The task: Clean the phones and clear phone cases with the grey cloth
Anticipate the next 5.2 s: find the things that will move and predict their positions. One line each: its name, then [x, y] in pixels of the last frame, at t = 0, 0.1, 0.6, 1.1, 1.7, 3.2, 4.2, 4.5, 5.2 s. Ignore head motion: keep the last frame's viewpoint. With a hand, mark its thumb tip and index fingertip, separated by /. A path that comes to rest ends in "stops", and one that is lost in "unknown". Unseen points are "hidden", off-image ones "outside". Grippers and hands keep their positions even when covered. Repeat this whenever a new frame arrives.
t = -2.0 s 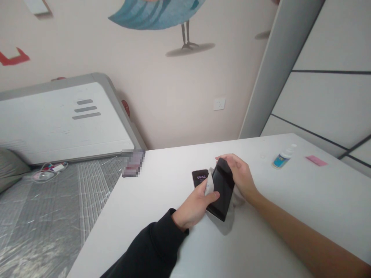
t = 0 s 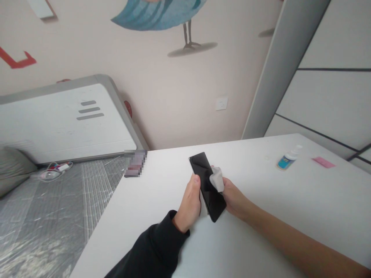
white smartphone with black screen: [208, 187] [209, 187] [203, 194] [204, 197] [208, 202] [200, 196] [191, 194] [186, 194] [188, 192]
grey cleaning cloth: [218, 178] [217, 178] [211, 194] [217, 201] [217, 200] [208, 195] [213, 198] [210, 194] [217, 198]
left hand: [196, 172]/[210, 167] [200, 175]/[211, 167] [193, 169]/[201, 160] [189, 166]/[195, 155] [195, 173]/[200, 156] [185, 169]/[191, 156] [194, 203]/[180, 195] [189, 202]/[172, 192] [177, 203]/[169, 181]

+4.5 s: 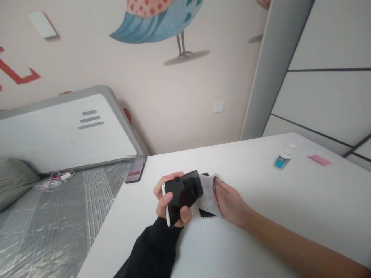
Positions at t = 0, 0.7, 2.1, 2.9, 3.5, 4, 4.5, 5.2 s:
white smartphone with black screen: [183, 197] [185, 195] [185, 191] [205, 193] [209, 195] [221, 210] [197, 186] [204, 186]
grey cleaning cloth: [209, 196] [216, 200] [207, 216] [210, 220] [206, 219] [182, 195] [213, 202] [228, 177]
left hand: [187, 204]/[169, 196] [175, 206]/[167, 185] [189, 191]/[172, 173] [221, 211]/[211, 172] [234, 226]/[222, 174] [255, 253]/[240, 183] [220, 193]/[201, 165] [210, 188]/[209, 179]
right hand: [209, 176]/[199, 178] [208, 177]/[191, 189] [204, 188]/[185, 199] [224, 173]/[193, 193] [216, 175]/[196, 179] [220, 181]/[203, 176] [217, 174]/[196, 184] [216, 164]/[214, 168]

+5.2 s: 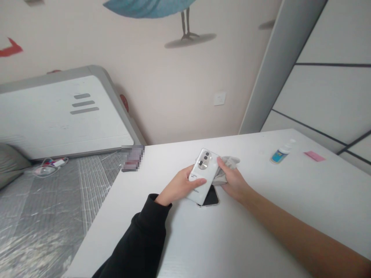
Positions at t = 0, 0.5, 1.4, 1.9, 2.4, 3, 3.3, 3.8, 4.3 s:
white smartphone with black screen: [202, 177] [200, 179] [195, 172] [196, 181] [198, 187] [199, 187] [197, 187] [195, 186] [192, 183]
grey cleaning cloth: [225, 169] [217, 157] [197, 185] [204, 169] [206, 173] [211, 167] [208, 174] [208, 172] [212, 177]
left hand: [207, 178]/[206, 170] [203, 168]/[206, 164] [179, 156]/[199, 159] [183, 157]/[204, 161] [192, 160]/[210, 171] [190, 159]/[212, 169] [190, 159]/[209, 167] [187, 157]/[210, 168] [174, 152]/[198, 163]
right hand: [215, 156]/[212, 159] [212, 166]/[207, 158] [190, 222]/[181, 184] [200, 186]/[199, 157] [200, 195]/[196, 159] [203, 181]/[201, 152] [199, 196]/[194, 161] [208, 177]/[196, 161] [207, 176]/[198, 171]

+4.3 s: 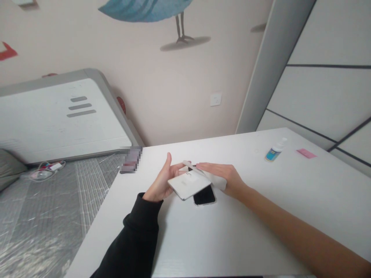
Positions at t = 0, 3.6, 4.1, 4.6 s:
white smartphone with black screen: [190, 183] hidden hidden [177, 238]
grey cleaning cloth: [209, 176] [184, 222] [181, 224] [186, 232]
right hand: [204, 176]/[195, 171] outside/[175, 213] outside/[165, 225] outside/[175, 220]

